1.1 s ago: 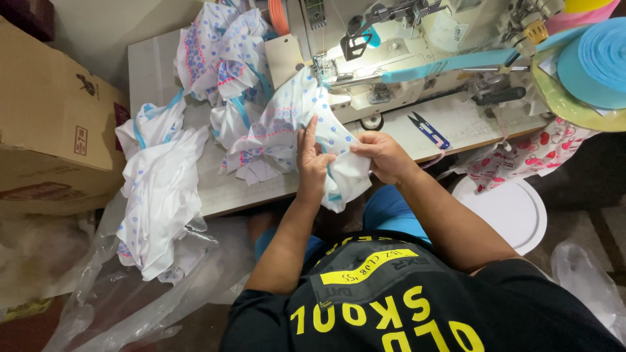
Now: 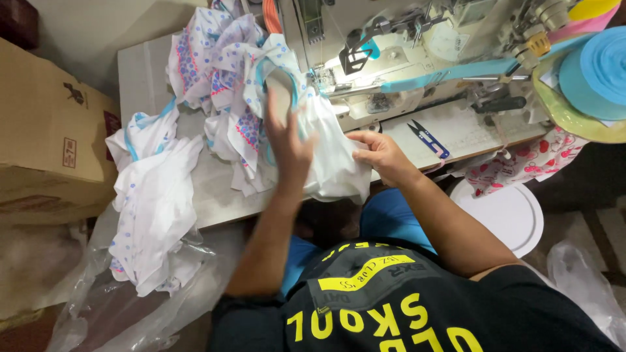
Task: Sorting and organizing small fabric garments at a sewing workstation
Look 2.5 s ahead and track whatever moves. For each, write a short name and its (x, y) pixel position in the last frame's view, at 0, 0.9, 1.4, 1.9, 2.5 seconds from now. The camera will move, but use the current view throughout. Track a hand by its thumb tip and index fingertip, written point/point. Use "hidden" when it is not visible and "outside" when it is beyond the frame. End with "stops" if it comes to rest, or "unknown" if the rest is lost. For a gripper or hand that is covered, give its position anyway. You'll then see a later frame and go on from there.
white floral garment with blue trim: (305, 135) (284, 115) (273, 102) (268, 93) (271, 95)
left hand: (317, 131)/(304, 108) (269, 108)/(271, 91) (226, 161)/(219, 140) (194, 200)/(190, 200) (186, 191)/(184, 187)
right hand: (351, 154)/(345, 137) (333, 118)/(328, 110) (281, 178)/(268, 156) (248, 151)/(234, 123) (253, 172)/(239, 154)

